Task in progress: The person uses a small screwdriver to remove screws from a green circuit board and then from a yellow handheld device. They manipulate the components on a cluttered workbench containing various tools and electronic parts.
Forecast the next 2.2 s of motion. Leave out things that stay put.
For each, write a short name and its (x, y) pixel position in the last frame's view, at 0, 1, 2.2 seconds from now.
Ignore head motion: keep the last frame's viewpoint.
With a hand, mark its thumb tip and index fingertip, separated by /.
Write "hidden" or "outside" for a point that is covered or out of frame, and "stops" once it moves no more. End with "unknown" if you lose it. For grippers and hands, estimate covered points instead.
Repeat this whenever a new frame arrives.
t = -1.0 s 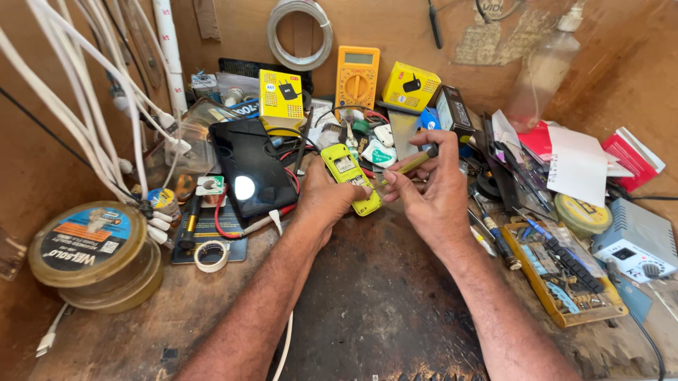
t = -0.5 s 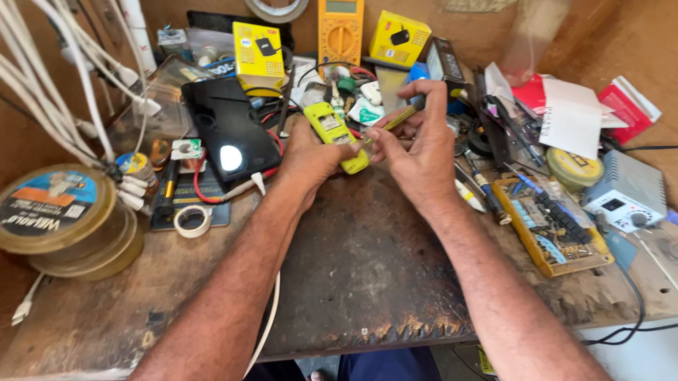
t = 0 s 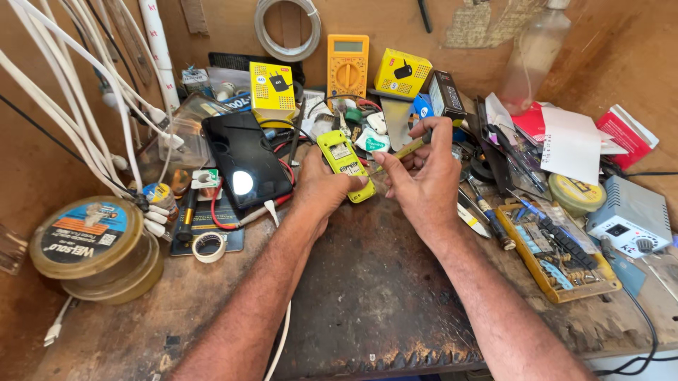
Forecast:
yellow-green mobile phone: (345, 166) (344, 167) (343, 151)
small yellow-green screwdriver: (405, 151) (405, 153) (389, 184)
left hand: (364, 181)/(343, 151) (363, 181)/(342, 150) (361, 168)/(337, 135)
right hand: (381, 153)/(413, 135) (385, 152)/(417, 131) (399, 164)/(409, 159)

